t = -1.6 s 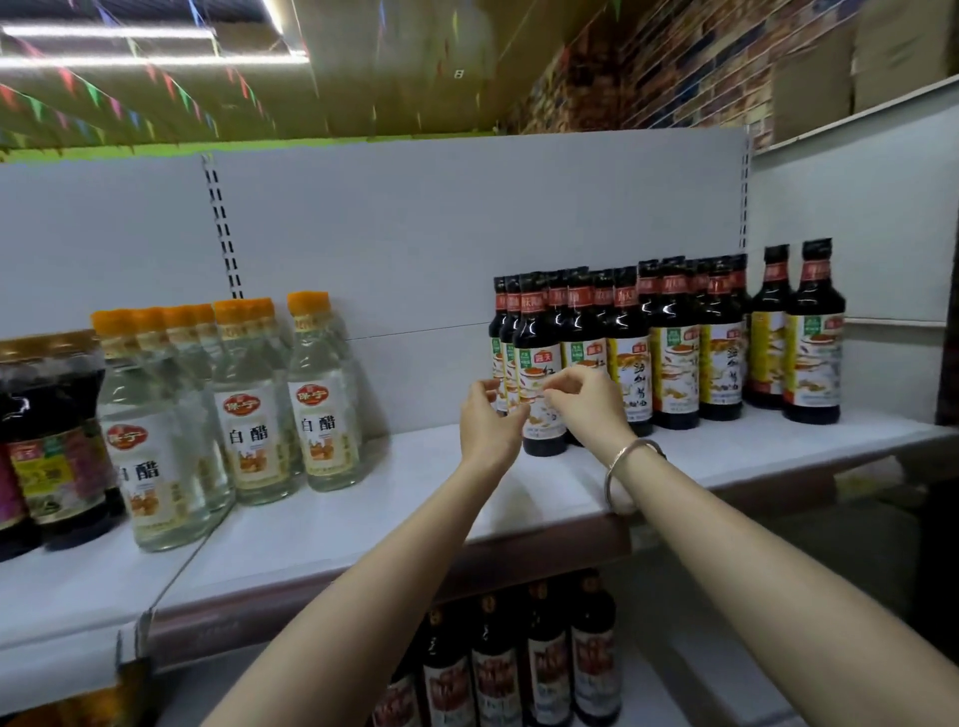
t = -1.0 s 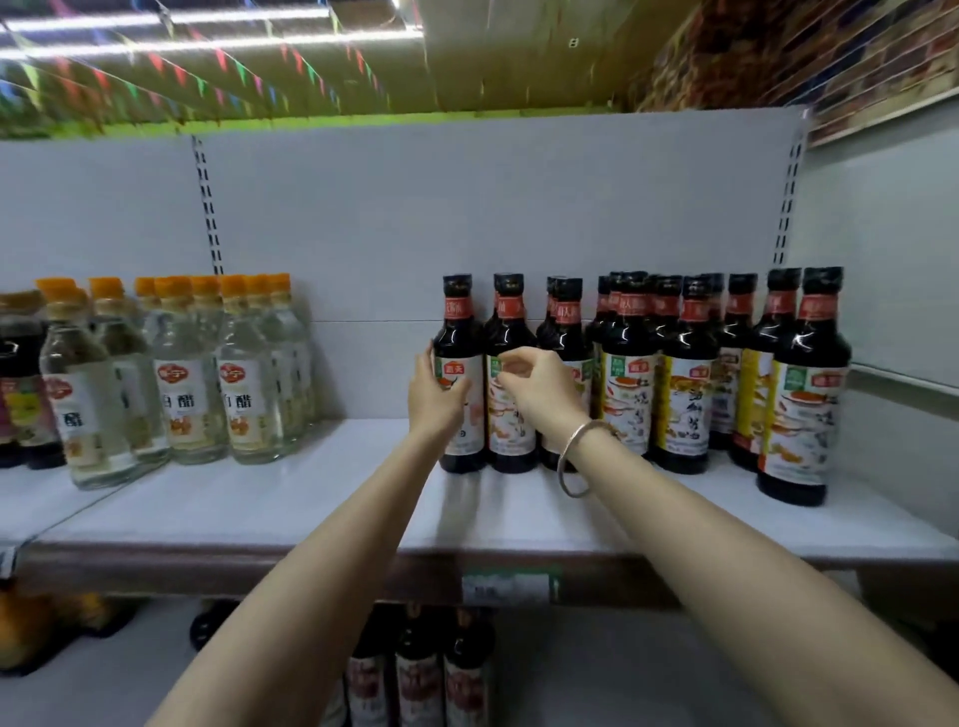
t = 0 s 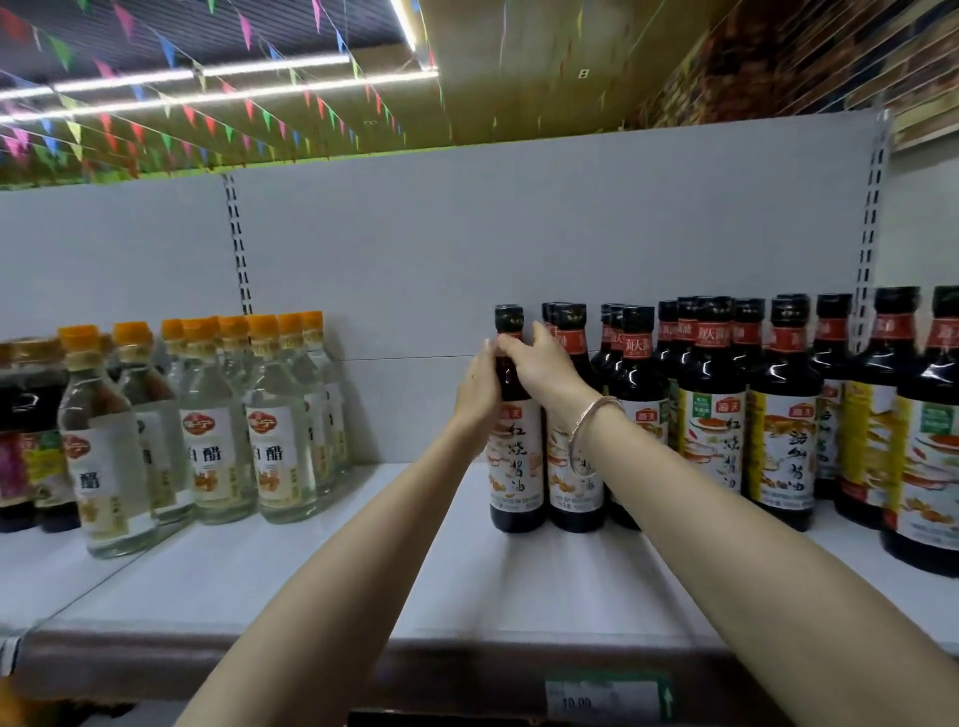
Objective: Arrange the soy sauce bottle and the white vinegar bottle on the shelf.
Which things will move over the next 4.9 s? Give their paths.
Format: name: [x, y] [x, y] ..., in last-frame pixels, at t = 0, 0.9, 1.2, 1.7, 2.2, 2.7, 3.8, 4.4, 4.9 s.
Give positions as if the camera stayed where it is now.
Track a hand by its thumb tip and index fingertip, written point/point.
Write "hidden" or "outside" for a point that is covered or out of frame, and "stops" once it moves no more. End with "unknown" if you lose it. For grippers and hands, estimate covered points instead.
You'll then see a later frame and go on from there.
left hand: [490, 337]/[528, 351] [492, 329]/[519, 335] [492, 330]/[522, 341] [507, 386]/[502, 364] [516, 417]/[497, 362] [516, 423]/[495, 361] [519, 359]/[514, 332] [581, 416]/[559, 363] [582, 419]/[553, 364]
right hand: [496, 334]/[501, 336] [488, 335]/[493, 341] [484, 334]/[490, 345] [515, 386]/[515, 344] [499, 425]/[523, 361] [507, 425]/[525, 347] [576, 353]/[595, 305] [574, 427]/[589, 366] [570, 432]/[586, 362]

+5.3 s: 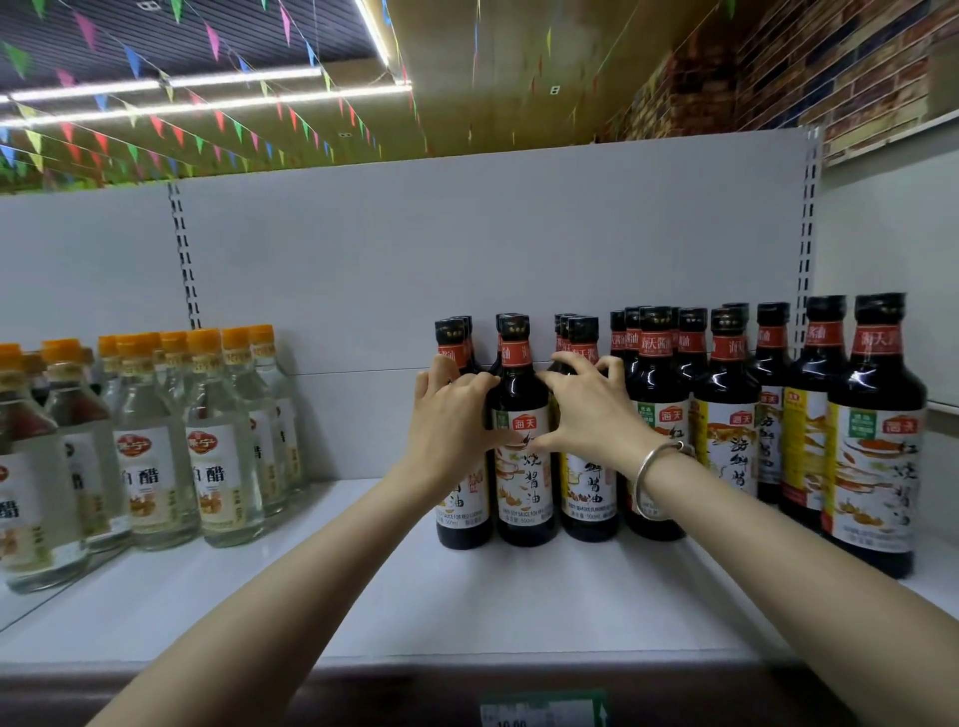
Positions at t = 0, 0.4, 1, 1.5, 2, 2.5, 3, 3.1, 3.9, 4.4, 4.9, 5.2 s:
left hand: [524, 429]/[496, 370] [488, 303]/[519, 322] [469, 275]/[533, 322] [474, 280]/[522, 317] [478, 285]/[529, 322] [488, 342]/[491, 323] [500, 409]/[483, 370] [499, 410]/[484, 372] [509, 398]/[500, 361] [537, 337]/[529, 300] [555, 307]/[563, 271] [597, 352]/[564, 327]
right hand: [515, 439]/[533, 374] [526, 284]/[534, 296] [533, 283]/[490, 326] [526, 281]/[495, 324] [526, 286]/[503, 321] [504, 335]/[510, 326] [500, 336]/[512, 326] [499, 336]/[513, 326] [508, 327]/[531, 309] [566, 325]/[565, 308] [589, 282]/[587, 277] [600, 279]/[592, 280]

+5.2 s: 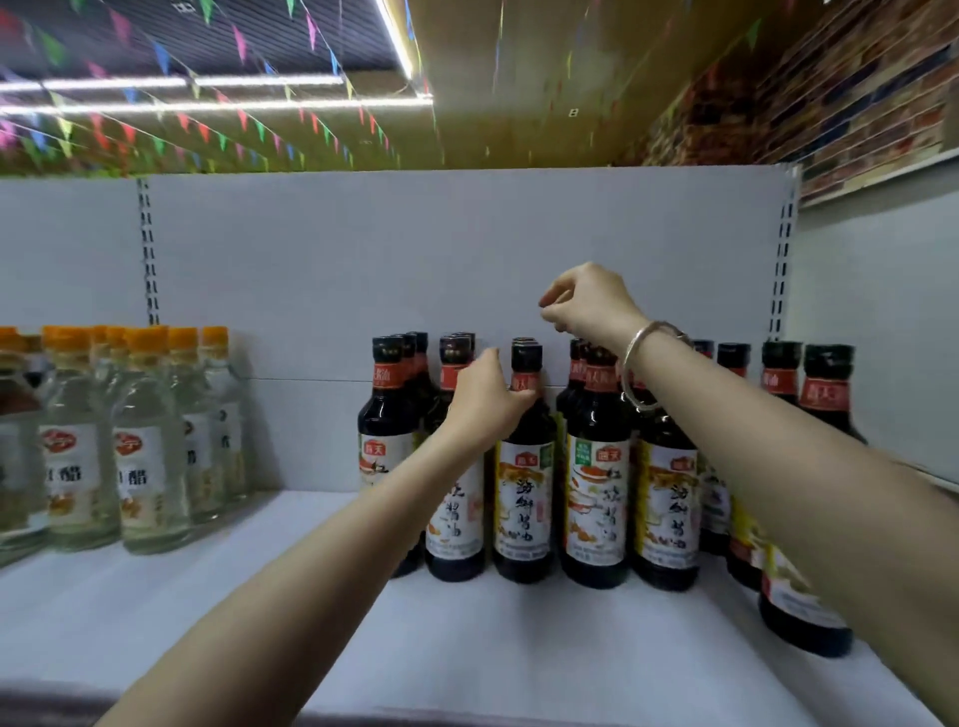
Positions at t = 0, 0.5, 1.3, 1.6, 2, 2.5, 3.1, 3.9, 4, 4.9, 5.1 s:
left hand: [538, 383]/[510, 354] [542, 389]/[525, 368] [543, 389]/[528, 366] [545, 388]/[528, 362] [550, 397]/[540, 380] [537, 353]/[524, 346] [531, 413]/[519, 358] [528, 403]/[518, 362] [527, 403]/[518, 363] [540, 377]/[522, 351] [541, 377]/[526, 350]
right hand: [550, 307]/[543, 307] [520, 341]/[532, 340] [517, 344]/[529, 343] [519, 343]/[527, 344] [531, 340]/[533, 341] [515, 309]/[521, 313] [516, 361]/[517, 343] [514, 360]/[524, 343] [512, 361]/[523, 346] [581, 354]/[570, 346] [585, 351]/[568, 344]

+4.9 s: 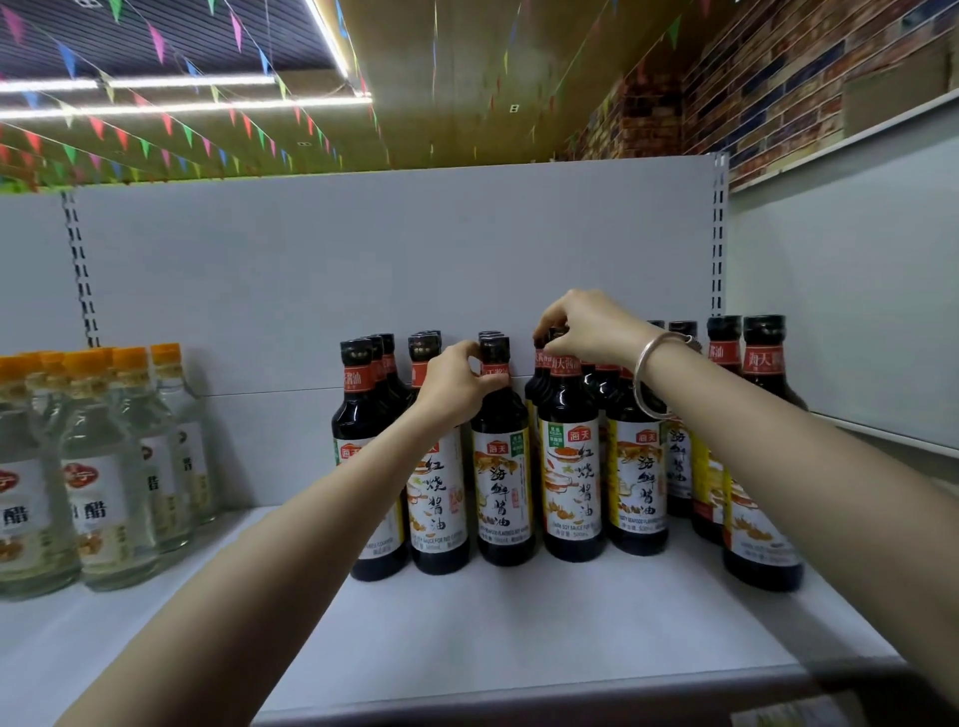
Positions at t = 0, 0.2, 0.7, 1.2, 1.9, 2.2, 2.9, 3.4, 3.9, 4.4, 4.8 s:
left hand: [508, 368]/[488, 344] [509, 367]/[493, 344] [510, 369]/[500, 346] [510, 374]/[490, 347] [577, 374]/[565, 340] [582, 365]/[561, 346] [576, 366]/[558, 360] [579, 366]/[564, 360] [580, 366]/[566, 350] [574, 366]/[565, 354] [584, 370]/[569, 354]
right hand: [545, 342]/[534, 336] [548, 340]/[531, 334] [546, 341]/[532, 329] [537, 334]/[532, 317] [576, 304]/[566, 306] [580, 299]/[569, 302] [561, 327]/[559, 326] [551, 325]/[556, 322] [545, 334]/[547, 336] [543, 332]/[546, 336] [551, 312]/[553, 312]

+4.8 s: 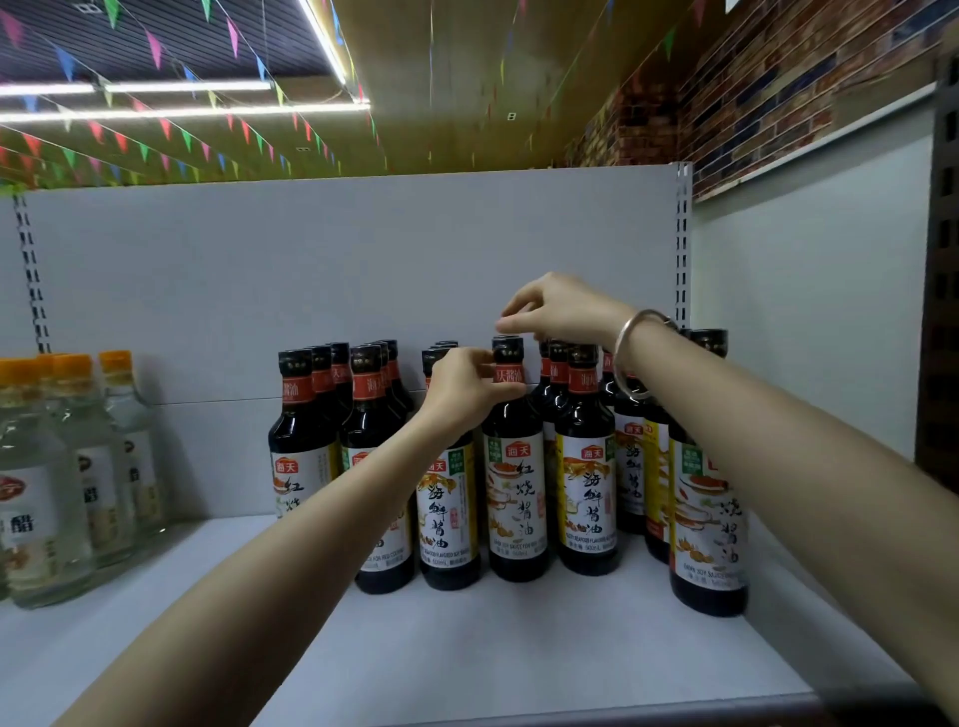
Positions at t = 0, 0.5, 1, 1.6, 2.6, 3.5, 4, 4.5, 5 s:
left hand: [528, 382]/[516, 365] [569, 391]/[563, 364] [579, 436]/[579, 420] [589, 442]/[573, 417] [591, 394]/[582, 370] [658, 442]/[644, 398] [655, 425]/[646, 399] [660, 423]/[650, 391] [627, 362]/[630, 333]
right hand: [494, 322]/[500, 322] [567, 355]/[564, 339] [570, 356]/[571, 346] [574, 354]/[572, 341] [605, 292]/[609, 281] [665, 345]/[671, 341] [655, 350]/[662, 340] [648, 351]/[659, 338] [634, 312]/[656, 308]

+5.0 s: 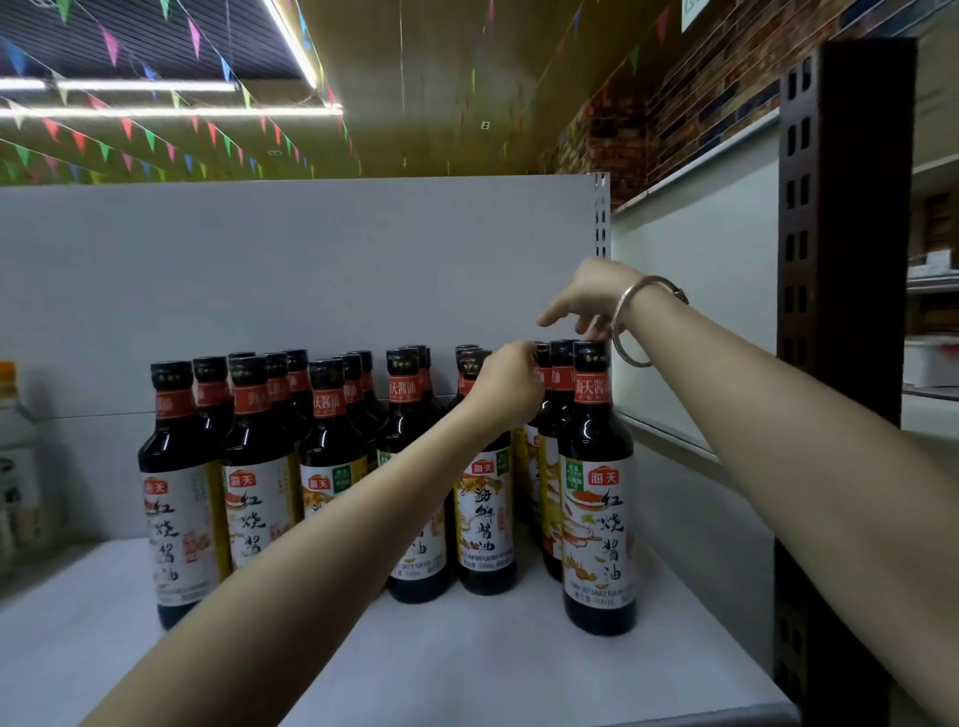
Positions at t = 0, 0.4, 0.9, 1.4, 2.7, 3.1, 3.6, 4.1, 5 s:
left hand: [526, 373]/[535, 343] [520, 330]/[528, 313] [523, 356]/[509, 342] [521, 356]/[510, 345] [521, 365]/[520, 343] [524, 370]/[520, 341] [531, 372]/[521, 334] [557, 385]/[534, 345] [566, 393]/[540, 347]
right hand: [535, 322]/[562, 317] [536, 348]/[557, 347] [536, 350]/[547, 346] [526, 353]/[539, 343] [544, 369]/[552, 358] [530, 369]/[545, 357] [517, 371]/[550, 352] [531, 368]/[547, 352] [529, 359]/[573, 290]

